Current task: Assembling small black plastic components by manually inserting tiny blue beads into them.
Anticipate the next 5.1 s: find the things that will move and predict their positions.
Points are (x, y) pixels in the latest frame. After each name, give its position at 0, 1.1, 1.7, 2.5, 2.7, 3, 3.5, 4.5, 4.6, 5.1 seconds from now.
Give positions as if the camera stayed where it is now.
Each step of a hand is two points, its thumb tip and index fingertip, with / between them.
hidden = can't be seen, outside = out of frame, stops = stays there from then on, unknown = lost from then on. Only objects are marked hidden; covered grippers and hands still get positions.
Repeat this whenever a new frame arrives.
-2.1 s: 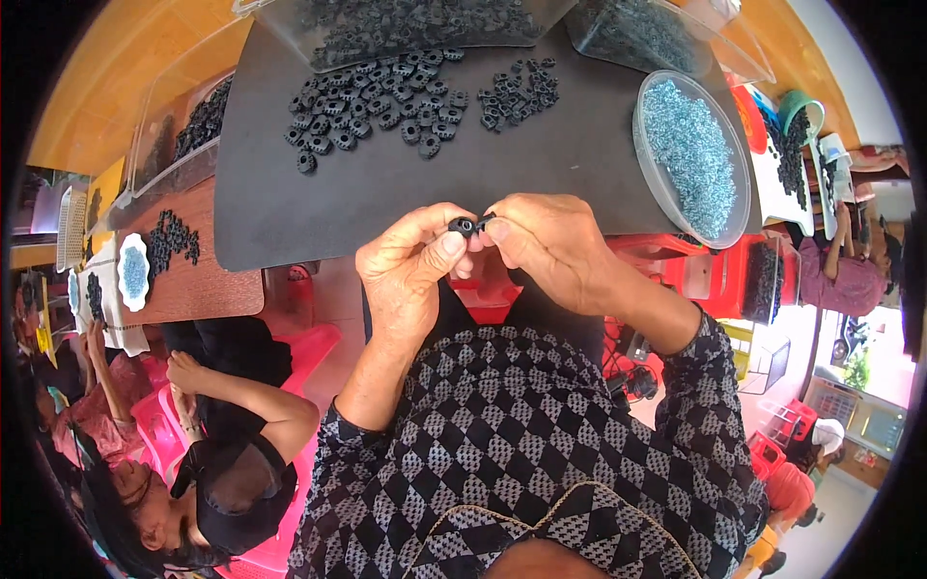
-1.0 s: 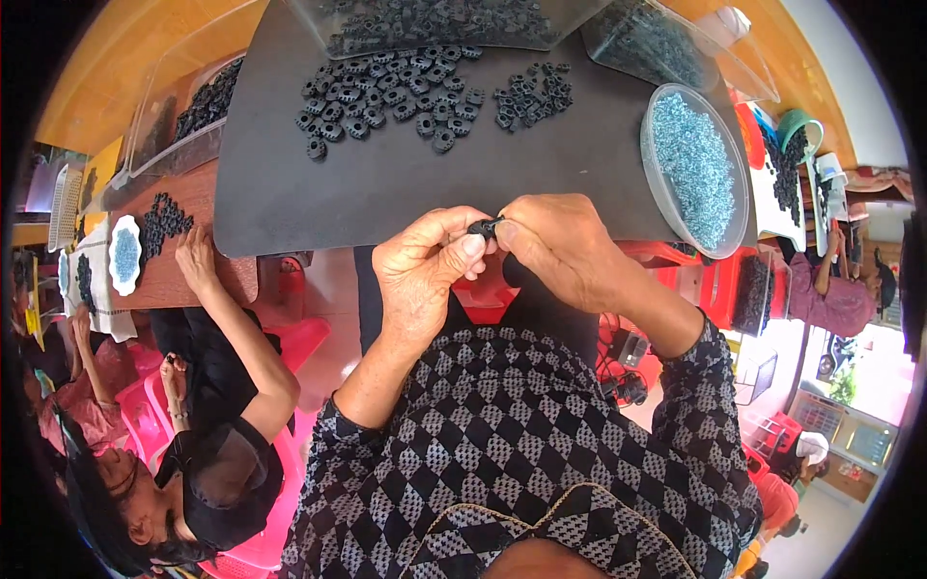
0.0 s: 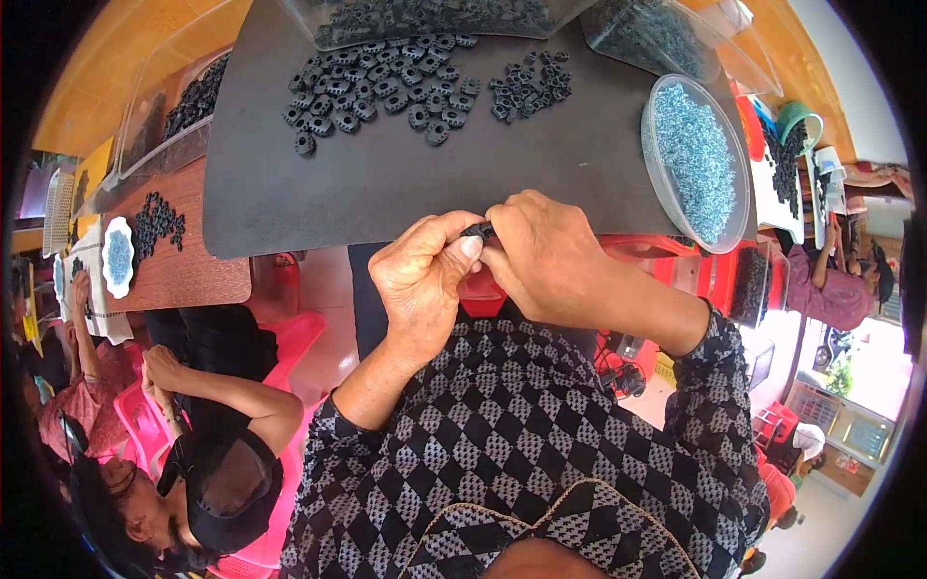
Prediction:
black oval plastic housing: (477, 232) (499, 215) (585, 159) hidden hidden hidden hidden hidden hidden hidden
black oval plastic housing: (436, 133) (436, 133) (436, 133) (427, 131) (444, 155) (485, 165) (479, 177) (484, 187) stops
left hand: (479, 238)/(477, 219) (482, 216)/(492, 219) (478, 208)/(479, 196) (422, 145)/(413, 130) (430, 164)/(427, 155) (467, 168)/(466, 155) (462, 178)/(464, 163) (472, 189)/(472, 171) stops
right hand: (492, 261)/(504, 237) (495, 233)/(505, 202) (575, 175)/(584, 139) (715, 10)/outside (635, 91)/(638, 82) (608, 135)/(609, 123) (655, 164)/(655, 152) (649, 171)/(652, 161) (648, 166)/(652, 158) (644, 170)/(642, 151)

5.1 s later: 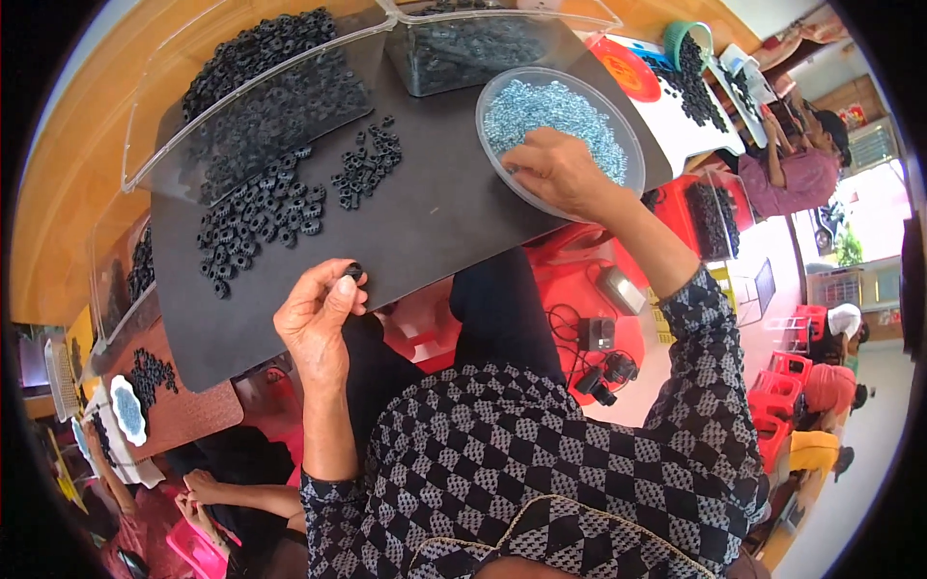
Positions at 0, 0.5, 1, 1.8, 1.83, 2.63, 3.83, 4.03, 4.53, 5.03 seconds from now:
left hand: (349, 277)/(347, 263) (346, 277)/(344, 263) (344, 277)/(343, 263) (345, 268)/(347, 250) (347, 268)/(349, 250) (366, 272)/(367, 255) (355, 278)/(349, 261) (355, 279)/(350, 261) stops
right hand: (523, 177)/(511, 161) (545, 159)/(542, 150) (550, 150)/(547, 147) (530, 157)/(528, 147) (519, 164)/(515, 154) (384, 253)/(371, 245) (393, 190)/(382, 179) (392, 198)/(380, 186) (403, 197)/(392, 192) (402, 222)/(398, 211)

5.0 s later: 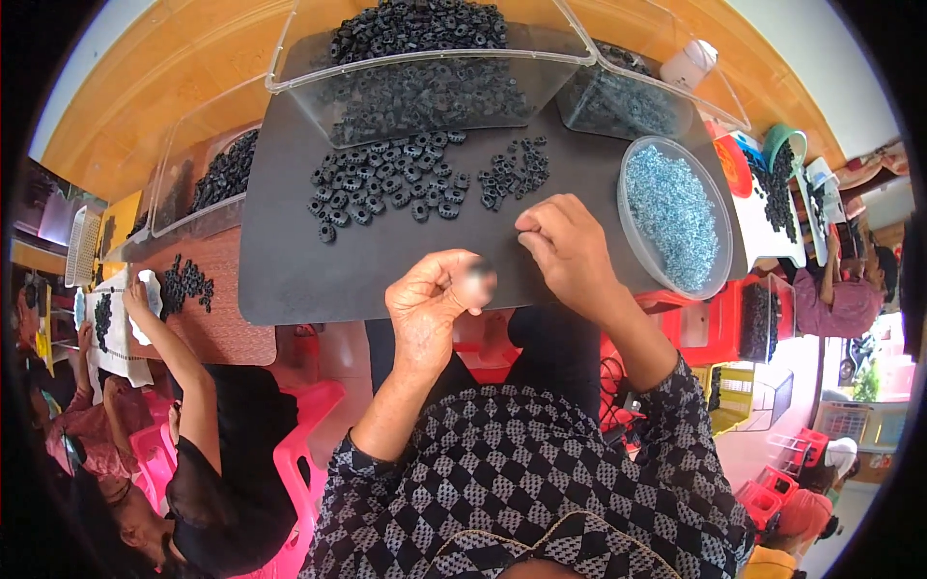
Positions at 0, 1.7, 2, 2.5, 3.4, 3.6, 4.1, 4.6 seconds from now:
black oval plastic housing: (479, 271) (488, 279) (490, 283) (491, 285) (490, 292) (488, 293) (486, 296) (489, 303)
small black plastic plunger: hidden (501, 267) (502, 273) (502, 275) (502, 281) (499, 285) (498, 289) (502, 293)
left hand: (477, 273)/(478, 259) (487, 289)/(485, 271) (488, 292)/(486, 273) (492, 295)/(491, 273) (491, 301)/(488, 281) (490, 301)/(488, 283) (489, 305)/(485, 284) (491, 311)/(486, 296)
right hand: (526, 236)/(529, 226) (509, 274)/(514, 267) (513, 278)/(510, 269) (510, 282)/(500, 268) (510, 292)/(522, 294) (508, 293)/(510, 284) (508, 302)/(508, 294) (510, 318)/(521, 306)

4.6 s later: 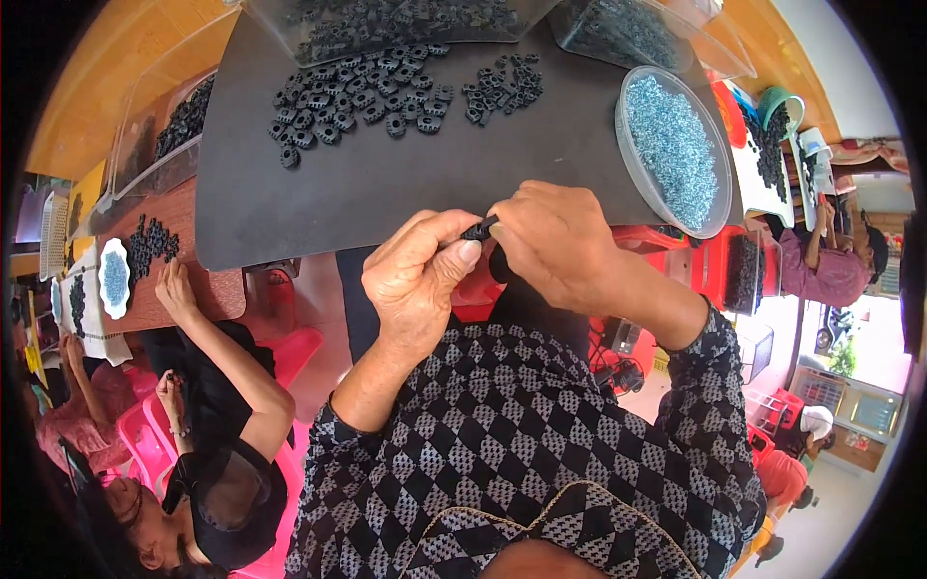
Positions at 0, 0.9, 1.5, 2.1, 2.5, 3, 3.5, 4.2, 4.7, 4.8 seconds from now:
black oval plastic housing: (475, 233) (466, 228) (467, 232) (462, 231) (458, 233) (458, 226) (456, 228) (464, 237) (463, 217) (458, 215)
small black plastic plunger: (491, 221) (479, 222) (478, 228) (475, 219) (469, 226) (470, 215) (469, 218) (479, 229) (475, 209) (475, 205)
left hand: (478, 243)/(471, 225) (469, 238)/(462, 216) (474, 237)/(466, 222) (468, 238)/(463, 219) (465, 241)/(459, 223) (462, 233)/(456, 216) (459, 233)/(456, 216) (469, 240)/(462, 227) (463, 223)/(458, 207) (462, 224)/(455, 209)
right hand: (501, 251)/(514, 236) (491, 252)/(506, 237) (492, 261)/(502, 241) (491, 221)/(490, 209) (478, 241)/(484, 230) (480, 223)/(479, 207) (481, 230)/(487, 221) (490, 238)/(499, 228) (488, 215)/(482, 203) (482, 217)/(490, 204)

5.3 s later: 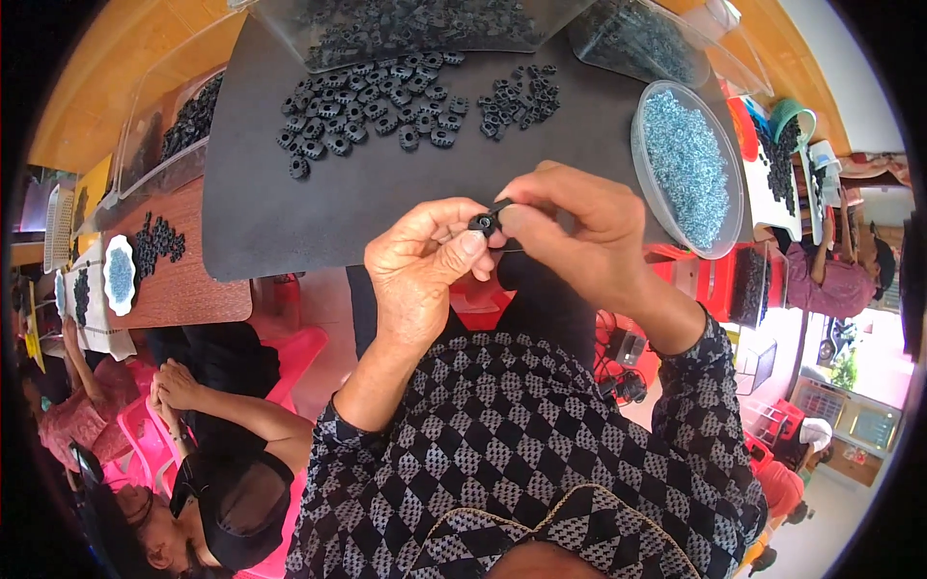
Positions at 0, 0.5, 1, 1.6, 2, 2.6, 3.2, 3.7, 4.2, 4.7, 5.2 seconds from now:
black oval plastic housing: (482, 224) (475, 230) (467, 237) (468, 232) (468, 233) (472, 232) (467, 228) (468, 233) (468, 240) (471, 241) (476, 225)
small black plastic plunger: (501, 206) (492, 221) (481, 229) (482, 223) (483, 225) (488, 222) (486, 222) (482, 225) (482, 232) (480, 235) hidden
left hand: (480, 234)/(482, 209) (475, 239)/(476, 214) (474, 241)/(471, 224) (474, 241)/(471, 224) (472, 242)/(467, 225) (475, 238)/(472, 221) (471, 236)/(470, 216) (475, 240)/(470, 220) (473, 245)/(467, 228) (478, 248)/(470, 232) (479, 229)/(476, 216)
right hand: (516, 212)/(514, 199) (504, 228)/(499, 216) (488, 247)/(503, 239) (491, 229)/(487, 218) (497, 232)/(498, 215) (496, 230)/(502, 219) (493, 231)/(488, 216) (488, 234)/(496, 219) (491, 245)/(509, 231) (500, 247)/(498, 239) (483, 246)/(499, 223)

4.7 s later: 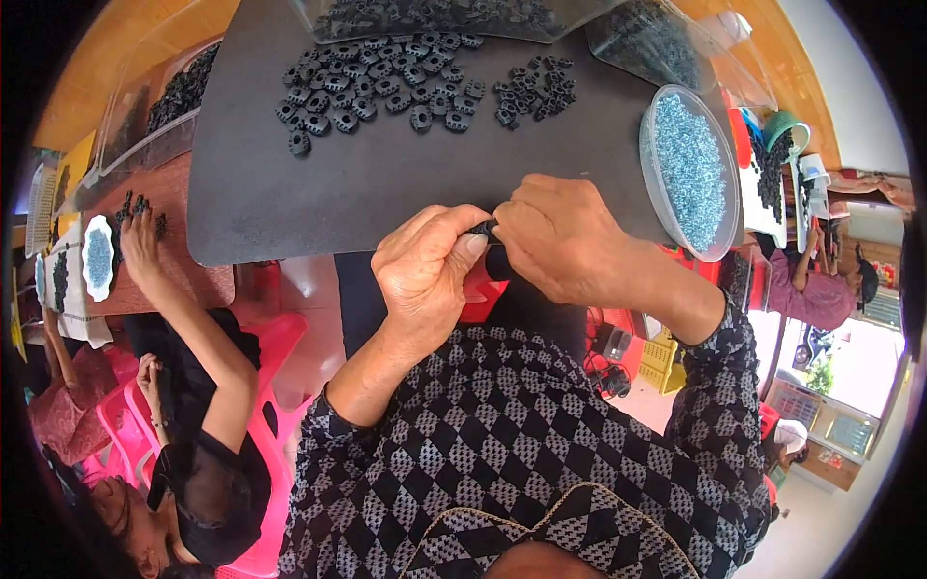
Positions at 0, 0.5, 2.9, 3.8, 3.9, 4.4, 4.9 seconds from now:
black oval plastic housing: (482, 229) (490, 212) (485, 183) (471, 182) (470, 179) (477, 180) (462, 187)
small black plastic plunger: (492, 223) hidden hidden hidden hidden (537, 126) (519, 128)
left hand: (489, 236)/(482, 220) (494, 217)/(489, 203) (486, 201)/(478, 166) (475, 195)/(470, 171) (478, 196)/(472, 172) (484, 196)/(476, 171) (466, 200)/(457, 177)
right hand: (512, 237)/(513, 229) (494, 235)/(515, 212) (502, 186)/(515, 169) (520, 123)/(529, 119) (515, 120)/(524, 116) (539, 135)/(549, 126) (666, 162)/(670, 156)

